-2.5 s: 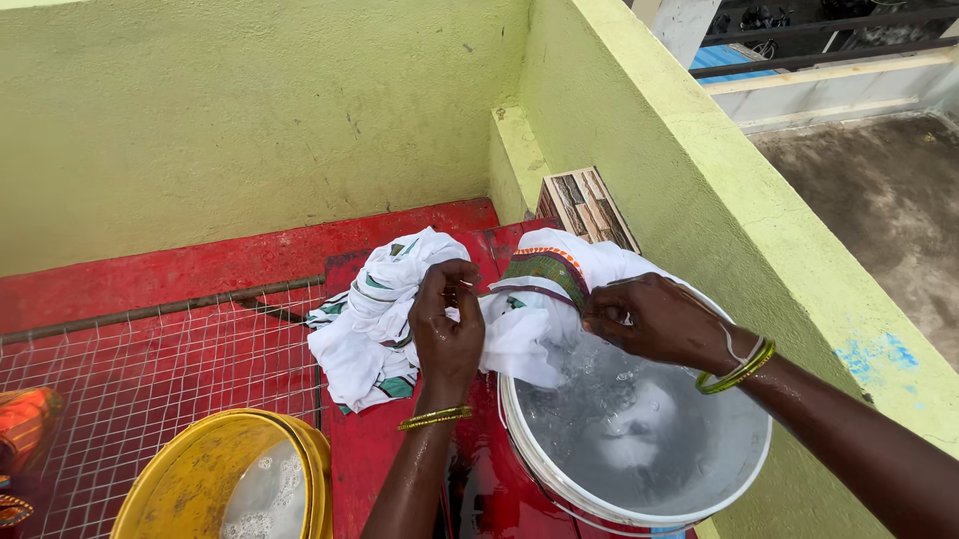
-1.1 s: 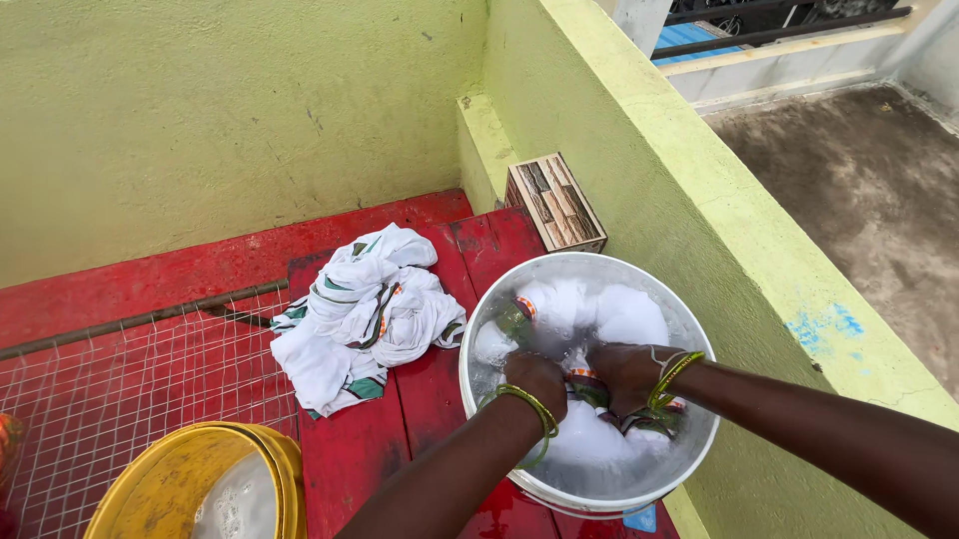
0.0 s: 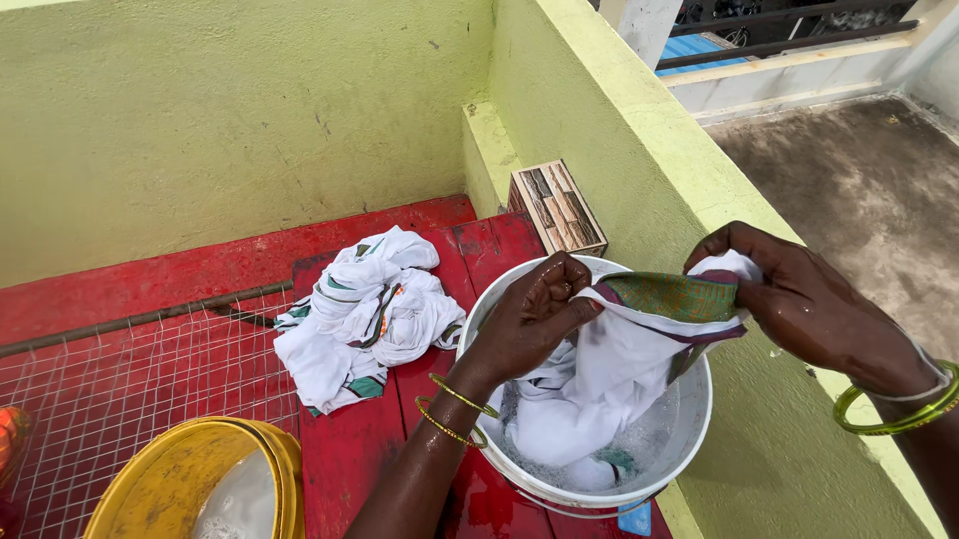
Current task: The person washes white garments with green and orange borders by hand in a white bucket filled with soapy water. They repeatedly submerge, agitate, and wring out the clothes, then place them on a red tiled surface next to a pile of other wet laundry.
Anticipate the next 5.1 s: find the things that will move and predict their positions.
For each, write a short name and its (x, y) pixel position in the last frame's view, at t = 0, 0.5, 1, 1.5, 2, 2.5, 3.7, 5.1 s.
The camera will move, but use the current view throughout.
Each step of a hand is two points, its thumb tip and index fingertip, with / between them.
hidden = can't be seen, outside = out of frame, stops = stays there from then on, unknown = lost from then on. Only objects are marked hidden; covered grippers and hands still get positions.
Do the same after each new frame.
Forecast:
white garment with green and orange border: (614, 367) (662, 295) (603, 362) (671, 299) (599, 355) (576, 355) (607, 366) (601, 388)
left hand: (610, 311)/(598, 294) (579, 295)/(569, 289) (633, 239)/(603, 241) (498, 282)/(508, 273) (528, 253)/(515, 220) (545, 410)/(542, 409) (517, 296)/(523, 295) (621, 313)/(615, 300)
right hand: (739, 300)/(710, 255) (901, 152)/(873, 123) (651, 294)/(641, 229) (938, 185)/(910, 124) (707, 346)/(708, 297) (614, 442)/(604, 416) (689, 265)/(682, 264) (620, 318)/(621, 271)

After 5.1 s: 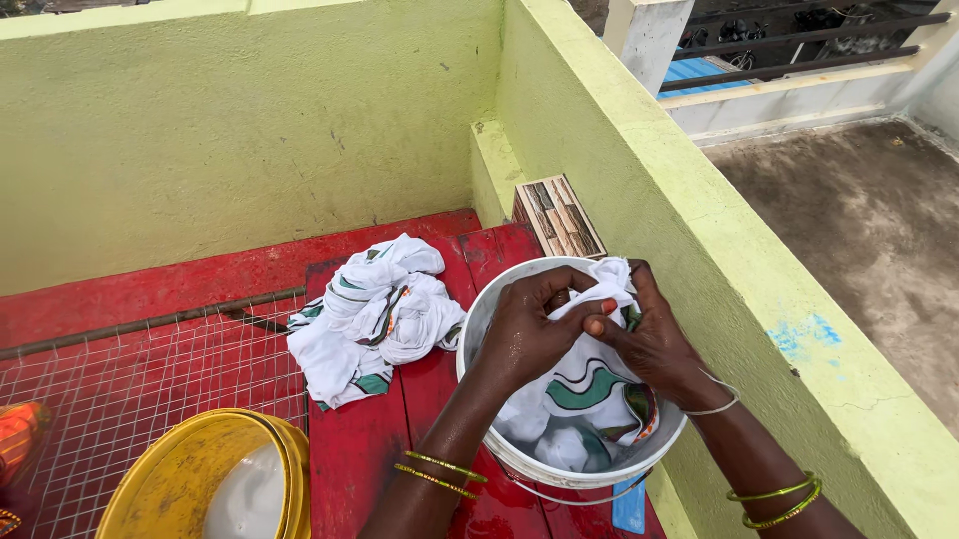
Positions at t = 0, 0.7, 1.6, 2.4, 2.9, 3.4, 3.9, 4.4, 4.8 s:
white garment with green and orange border: (584, 374) (600, 333) (571, 362) (619, 354) (601, 365) (578, 373) (590, 359) (615, 349) (601, 357)
left hand: (603, 305)/(598, 294) (568, 261)/(569, 262) (532, 298)/(532, 285) (567, 329)/(560, 317) (581, 337)/(572, 321) (551, 323)/(546, 314) (561, 298)/(548, 289) (536, 333)/(529, 312) (546, 298)/(543, 277)
right hand: (601, 310)/(605, 268) (659, 264)/(663, 235) (619, 337)/(629, 309) (695, 277)/(673, 279) (628, 307)/(628, 312) (585, 347)/(589, 314) (631, 330)/(633, 291) (706, 247)/(704, 246) (627, 315)/(654, 302)

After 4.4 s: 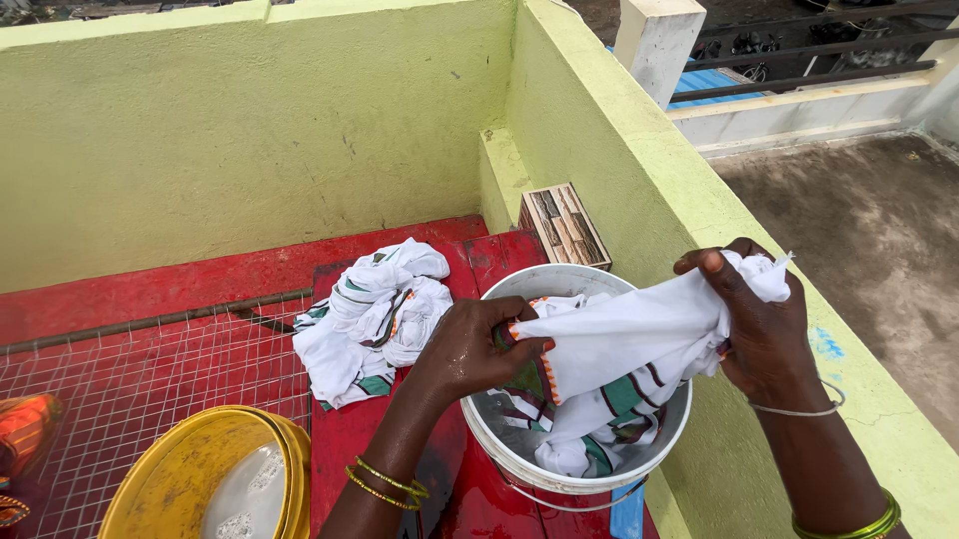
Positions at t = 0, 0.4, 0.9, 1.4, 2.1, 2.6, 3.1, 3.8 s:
white garment with green and orange border: (614, 359) (601, 367) (586, 393) (584, 362) (584, 365) (549, 379) (557, 402) (555, 413)
white plastic bucket: (575, 379) (575, 379) (575, 379) (575, 379) (586, 380) (560, 399) (535, 418) (535, 418)
left hand: (538, 343)/(532, 323) (547, 309)/(545, 289) (572, 393)/(581, 306) (534, 432)/(552, 393) (506, 296)/(513, 269) (454, 354)/(452, 315) (500, 432)/(499, 326) (524, 394)/(522, 391)
right hand: (701, 262)/(700, 262) (626, 327)/(653, 315) (595, 404)/(589, 356) (591, 453)/(598, 441) (570, 454)/(549, 442) (567, 494)/(542, 476) (598, 369)/(593, 347) (566, 451)/(539, 409)

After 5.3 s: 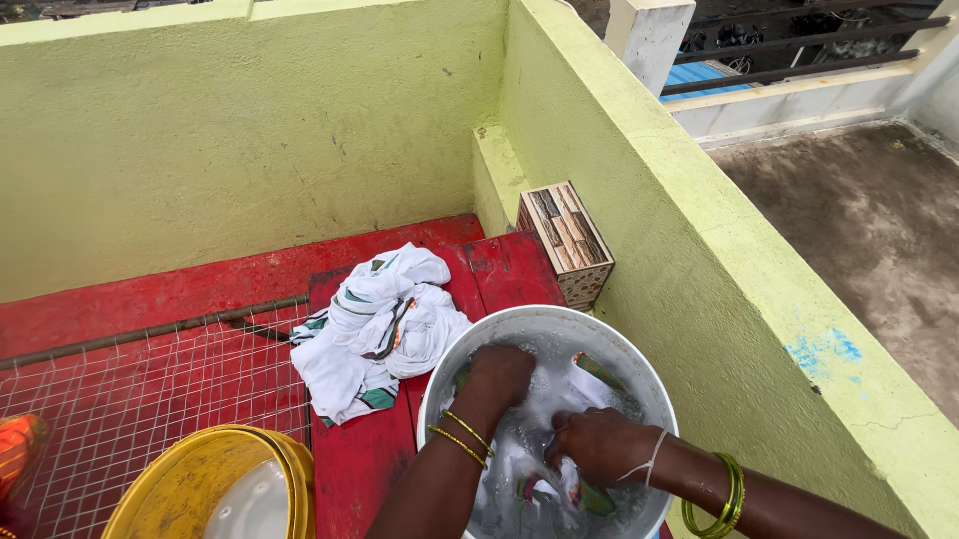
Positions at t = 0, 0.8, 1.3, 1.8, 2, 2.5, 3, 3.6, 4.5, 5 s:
white garment with green and orange border: (554, 427) (521, 428) (572, 425) (562, 421) (557, 419) (561, 425) (569, 424) (555, 382) (549, 429) (547, 427)
left hand: (510, 383)/(518, 376) (519, 443)/(515, 399) (530, 436)/(541, 365) (513, 423)/(527, 377) (514, 421)/(522, 377) (514, 417)/(522, 375) (563, 315)/(570, 318) (552, 365)/(620, 383) (609, 409)/(605, 401) (600, 372)/(595, 346)
right hand: (590, 467)/(562, 465) (605, 448)/(576, 423) (649, 402)/(605, 372) (587, 491)/(551, 481) (590, 488)/(558, 483) (611, 517)/(564, 478) (662, 423)/(623, 391) (583, 239)/(569, 206) (517, 347)/(497, 320) (526, 341)/(528, 294)

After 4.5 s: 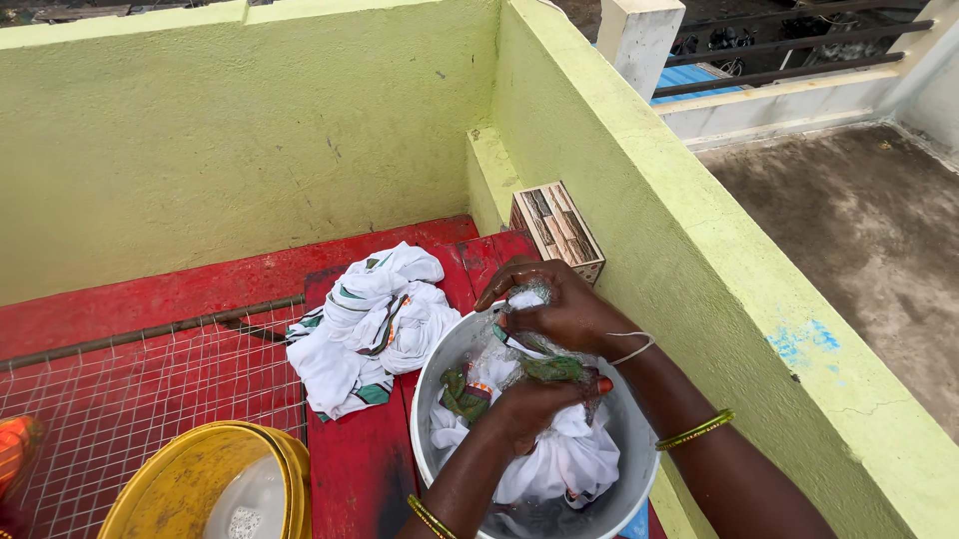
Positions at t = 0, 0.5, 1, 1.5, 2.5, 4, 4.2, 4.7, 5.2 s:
white garment with green and orange border: (539, 412) (538, 409) (549, 404) (527, 419) (519, 415) (338, 325) (378, 320) (461, 362) (435, 371)
left hand: (598, 394)/(595, 387) (588, 357)/(584, 334) (598, 419)/(618, 412) (566, 365)/(552, 342) (547, 325)/(535, 316) (98, 235)/(134, 246) (117, 257)/(132, 263) (480, 329)/(464, 329) (441, 331)/(419, 319)
right hand: (509, 332)/(490, 307) (518, 328)/(519, 284) (568, 349)/(520, 315) (473, 329)/(475, 318) (456, 301)/(470, 268) (538, 484)/(499, 427) (598, 346)/(592, 260) (553, 437)/(519, 409) (575, 429)/(538, 383)

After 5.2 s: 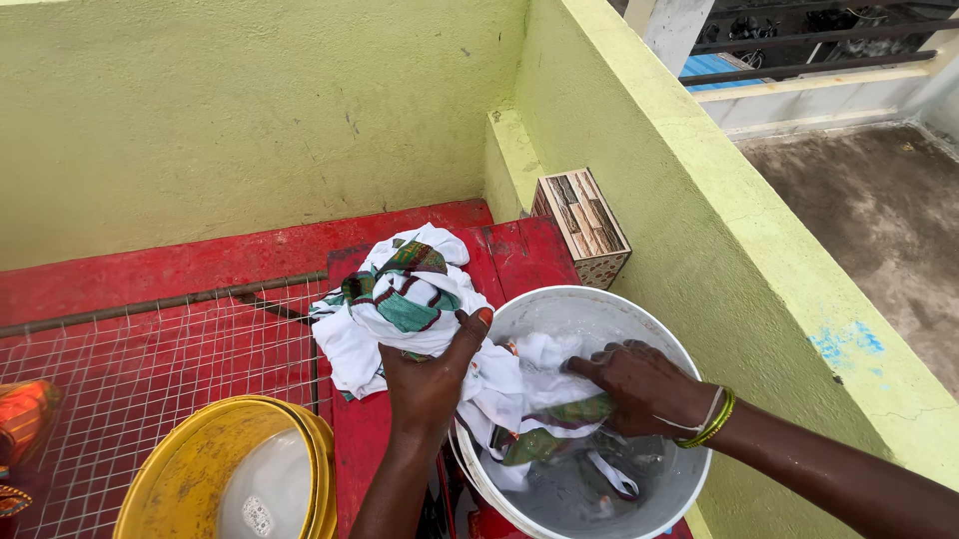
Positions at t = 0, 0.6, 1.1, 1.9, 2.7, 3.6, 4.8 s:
white garment with green and orange border: (472, 359) (570, 346) (555, 339) (548, 377) (518, 361) (516, 356) (343, 336)
left hand: (489, 319)/(464, 305) (628, 402)/(611, 341) (609, 342)/(596, 323) (585, 434)/(618, 384) (602, 385)/(588, 328) (525, 385)/(544, 342) (351, 315)/(364, 284)
right hand: (611, 424)/(572, 374) (605, 335)/(620, 290) (581, 438)/(669, 317) (582, 459)/(555, 420) (535, 384)/(552, 316) (549, 461)/(522, 424) (552, 419)/(545, 381)

